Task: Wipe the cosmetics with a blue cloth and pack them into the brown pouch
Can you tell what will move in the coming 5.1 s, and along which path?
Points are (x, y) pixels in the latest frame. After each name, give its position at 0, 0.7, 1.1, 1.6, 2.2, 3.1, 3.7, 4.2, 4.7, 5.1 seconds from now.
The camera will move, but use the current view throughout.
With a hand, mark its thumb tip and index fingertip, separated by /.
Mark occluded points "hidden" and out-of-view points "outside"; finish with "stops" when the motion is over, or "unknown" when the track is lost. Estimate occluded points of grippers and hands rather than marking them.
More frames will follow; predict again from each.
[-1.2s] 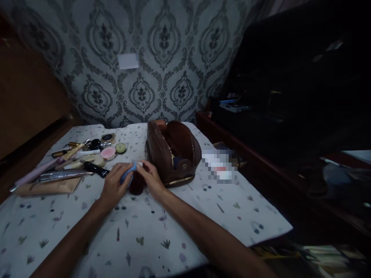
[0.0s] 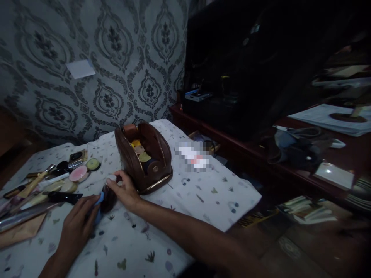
dark red bottle with white cap: (108, 198) (98, 201) (98, 204) (95, 205) (98, 205) (91, 208) (95, 202) (92, 201) stops
blue cloth: (99, 205) (93, 203) (96, 200) (93, 205) (94, 205) (81, 215) (83, 213) (82, 215) (86, 208) (89, 210)
left hand: (99, 207)/(103, 197) (92, 201)/(99, 193) (90, 206)/(99, 194) (88, 209)/(98, 202) (90, 213)/(100, 203) (84, 209)/(92, 202) (85, 208)/(93, 200) (83, 204)/(92, 196) (86, 205)/(95, 194) (87, 204)/(95, 194)
right hand: (105, 180)/(110, 178) (103, 188)/(100, 184) (102, 194)/(99, 188) (104, 193)/(101, 188) (101, 198)/(98, 193) (100, 202)/(98, 195) (102, 199)/(100, 192) (103, 200)/(98, 193) (99, 202)/(98, 197) (101, 201)/(96, 194)

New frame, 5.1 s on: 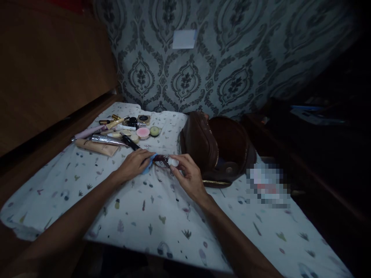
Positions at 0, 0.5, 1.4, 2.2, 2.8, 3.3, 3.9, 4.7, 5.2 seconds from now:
blue cloth: (149, 164) (160, 161) (161, 164) (149, 163) (153, 165) (155, 163) (151, 166) (152, 168) (155, 167)
left hand: (150, 158)/(156, 155) (157, 162)/(166, 157) (158, 163)/(167, 157) (150, 157)/(155, 154) (153, 159)/(160, 156) (154, 159)/(161, 155) (151, 159)/(157, 157) (153, 160)/(159, 158) (154, 161)/(161, 157)

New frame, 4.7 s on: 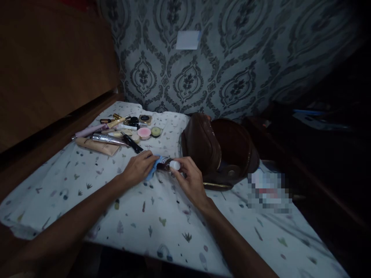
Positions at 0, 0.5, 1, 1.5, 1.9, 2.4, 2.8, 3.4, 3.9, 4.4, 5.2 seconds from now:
blue cloth: (153, 168) (156, 168) (152, 169) (160, 168) (155, 168) (148, 170) (164, 165) (149, 169) (165, 164) (152, 170) (162, 171)
left hand: (154, 161)/(160, 158) (156, 162)/(163, 157) (153, 160)/(158, 158) (158, 164)/(167, 159) (152, 161)/(161, 160) (149, 159)/(155, 159) (161, 165)/(169, 162) (152, 164)/(155, 163) (164, 166)/(171, 160) (152, 161)/(154, 164) (161, 163)/(167, 159)

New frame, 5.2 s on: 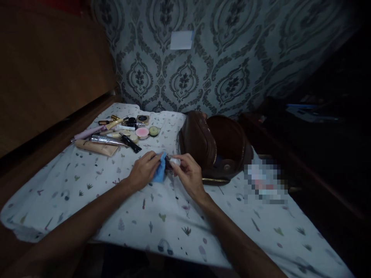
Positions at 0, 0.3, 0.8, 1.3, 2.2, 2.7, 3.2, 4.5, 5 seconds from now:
dark red bottle with white cap: (169, 162) (165, 161) (172, 162) (168, 160) (166, 162) (167, 162) (164, 159) (160, 158) (165, 157)
blue cloth: (160, 169) (152, 170) (165, 164) (158, 166) (157, 171) (157, 174) (156, 165) (153, 167) (152, 167)
left hand: (159, 161)/(165, 157) (151, 160)/(152, 163) (164, 165)/(173, 157) (158, 164)/(164, 160) (156, 166)/(162, 163) (159, 164)/(165, 162) (154, 163)/(159, 156) (153, 163)/(154, 162) (155, 163)/(153, 163)
right hand: (172, 162)/(170, 159) (173, 162)/(171, 156) (172, 163)/(170, 158) (172, 163)/(172, 159) (171, 163)/(169, 158) (163, 157)/(169, 159) (163, 153)/(162, 153) (153, 154)/(157, 155) (168, 142)/(172, 150)

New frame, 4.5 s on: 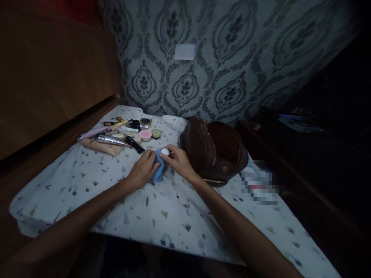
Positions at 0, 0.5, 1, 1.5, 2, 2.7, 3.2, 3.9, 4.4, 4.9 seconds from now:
dark red bottle with white cap: (165, 158) (168, 157) (177, 157) (194, 153) (244, 147) (227, 132) hidden hidden hidden hidden
blue cloth: (158, 166) (159, 166) (167, 159) (196, 166) (221, 149) (186, 152) stops
left hand: (158, 162)/(158, 162) (160, 163)/(158, 163) (163, 145)/(164, 156) (186, 154)/(189, 163) (200, 150)/(222, 148) (181, 142)/(183, 135) (206, 133)/(208, 130) (197, 136)/(201, 135) (199, 139)/(204, 135) (197, 139)/(203, 135)
right hand: (159, 154)/(162, 155) (174, 144)/(176, 151) (193, 152)/(190, 158) (214, 166)/(215, 162) (290, 142)/(284, 151) (246, 123)/(248, 125) (229, 120)/(222, 120) (219, 130)/(213, 128) (217, 128)/(212, 128) unknown

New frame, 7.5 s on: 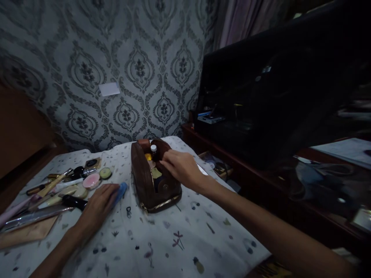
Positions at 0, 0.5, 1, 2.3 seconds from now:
blue cloth: (119, 192) (111, 193) stops
left hand: (118, 193)/(120, 188) (116, 204)/(120, 198) (115, 207)/(120, 199) (115, 209)/(119, 199)

